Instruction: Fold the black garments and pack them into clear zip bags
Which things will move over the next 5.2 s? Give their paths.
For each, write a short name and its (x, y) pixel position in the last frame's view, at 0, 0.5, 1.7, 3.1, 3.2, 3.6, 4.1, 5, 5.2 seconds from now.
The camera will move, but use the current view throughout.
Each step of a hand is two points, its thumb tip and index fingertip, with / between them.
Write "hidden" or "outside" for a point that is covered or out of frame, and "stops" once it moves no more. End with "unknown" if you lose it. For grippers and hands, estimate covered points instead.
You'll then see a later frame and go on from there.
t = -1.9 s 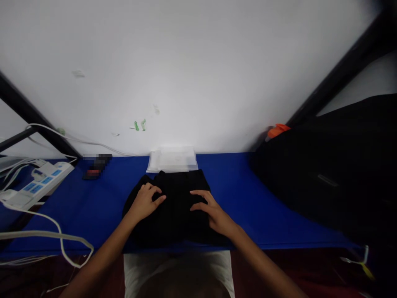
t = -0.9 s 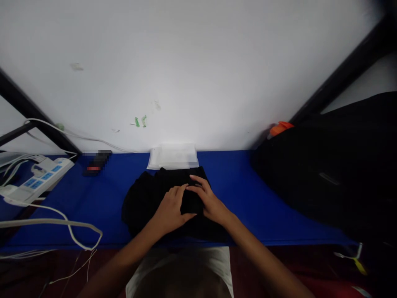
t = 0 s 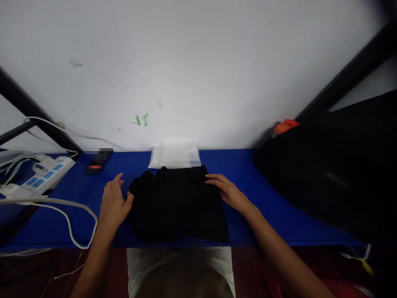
left hand: (131, 190)/(125, 174) (161, 204)/(165, 196) (155, 182)/(156, 177) (172, 208)/(161, 187) stops
right hand: (221, 189)/(206, 184) (209, 199)/(201, 191) (188, 193)/(192, 188) unknown

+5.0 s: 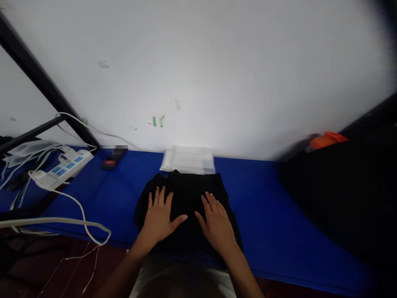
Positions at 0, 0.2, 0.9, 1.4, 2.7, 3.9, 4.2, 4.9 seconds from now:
black garment: (187, 211) (187, 211) (187, 211) (187, 216) (194, 203) (188, 205) (187, 205) (195, 208)
left hand: (185, 216)/(172, 192) (185, 215)/(172, 193) (182, 216)/(172, 192) (171, 247)/(169, 212) (175, 180)/(176, 178) (152, 209)/(152, 204) (148, 211)/(147, 206) (169, 196)/(167, 186)
right hand: (197, 211)/(201, 196) (196, 211)/(201, 196) (197, 212)/(200, 197) (206, 227)/(206, 206) (220, 182)/(216, 180) (220, 210)/(218, 206) (222, 210)/(220, 205) (226, 208)/(225, 205)

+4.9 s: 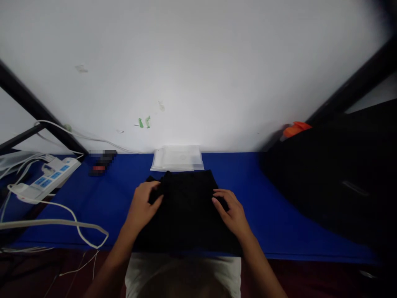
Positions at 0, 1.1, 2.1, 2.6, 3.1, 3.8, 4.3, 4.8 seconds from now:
black garment: (185, 203) (200, 206) (202, 210) (195, 208) (195, 212) (198, 194) hidden hidden
clear zip bag: (177, 159) (177, 159) (179, 158) (186, 188) (192, 196) (196, 196) (183, 196) (182, 204)
left hand: (160, 194)/(157, 184) (189, 215)/(192, 203) (170, 167)/(176, 167) (178, 215)/(196, 196) (179, 222)/(195, 209) (174, 209)/(178, 215) (163, 205)/(164, 213) (166, 218)/(167, 214)
right hand: (214, 199)/(213, 196) (214, 201)/(211, 199) (224, 233)/(197, 205) (206, 215)/(190, 195) (190, 207)/(187, 201) (183, 214)/(177, 213) (210, 196)/(203, 197) (204, 200)/(191, 195)

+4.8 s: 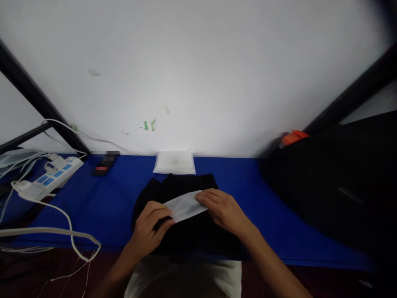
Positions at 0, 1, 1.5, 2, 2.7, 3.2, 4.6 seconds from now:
black garment: (183, 223) (184, 211) (189, 202) (189, 203) (181, 202) (182, 202) (203, 207)
clear zip bag: (185, 206) (218, 163) stops
left hand: (170, 218)/(173, 215) (144, 219)/(149, 220) (170, 182)/(168, 177) (159, 208)/(166, 207) (142, 212)/(148, 214) (144, 215)/(142, 214) (182, 212)/(186, 203)
right hand: (208, 202)/(195, 197) (220, 240)/(211, 232) (206, 179)/(202, 176) (223, 209)/(217, 208) (208, 208)/(205, 203) (210, 206)/(210, 198) (212, 209)/(208, 200)

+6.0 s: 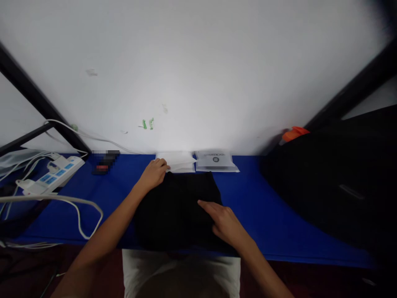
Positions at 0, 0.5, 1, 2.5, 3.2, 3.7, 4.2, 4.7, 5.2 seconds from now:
black garment: (198, 209) (192, 213) hidden (193, 197) (188, 190) (183, 194) stops
clear zip bag: (177, 161) (186, 191) (191, 198) (184, 193) (181, 192) (178, 189) (183, 190) stops
left hand: (163, 171)/(170, 170) (172, 218)/(189, 198) (176, 221)/(193, 211) (180, 196)/(182, 191) (160, 188)/(163, 189) (164, 193)/(166, 193) (168, 197)/(172, 195) (168, 198)/(171, 197) (168, 198)/(167, 197)
right hand: (218, 225)/(194, 201) (204, 222)/(186, 200) unknown

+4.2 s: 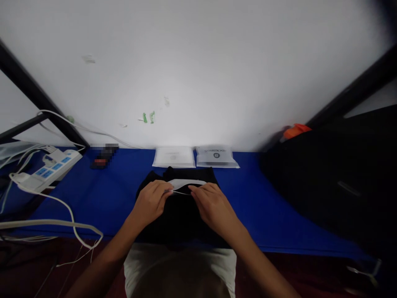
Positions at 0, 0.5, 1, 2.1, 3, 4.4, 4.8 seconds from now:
black garment: (182, 209) (182, 209) (182, 209) (182, 209) (182, 209) (189, 196) (181, 199)
clear zip bag: (185, 185) (187, 185) (186, 184) (177, 191) (216, 150) (219, 152) (219, 152)
left hand: (170, 191)/(174, 190) (170, 192)/(173, 191) (170, 192)/(169, 192) (155, 186)/(158, 189) (156, 241)/(163, 219) (164, 177)/(166, 175) (152, 183)/(153, 179)
right hand: (192, 193)/(186, 189) (183, 201)/(179, 190) (187, 199)/(182, 190) (206, 184)/(202, 185) (230, 165)/(216, 151) (218, 175)/(213, 174) (222, 210)/(214, 208)

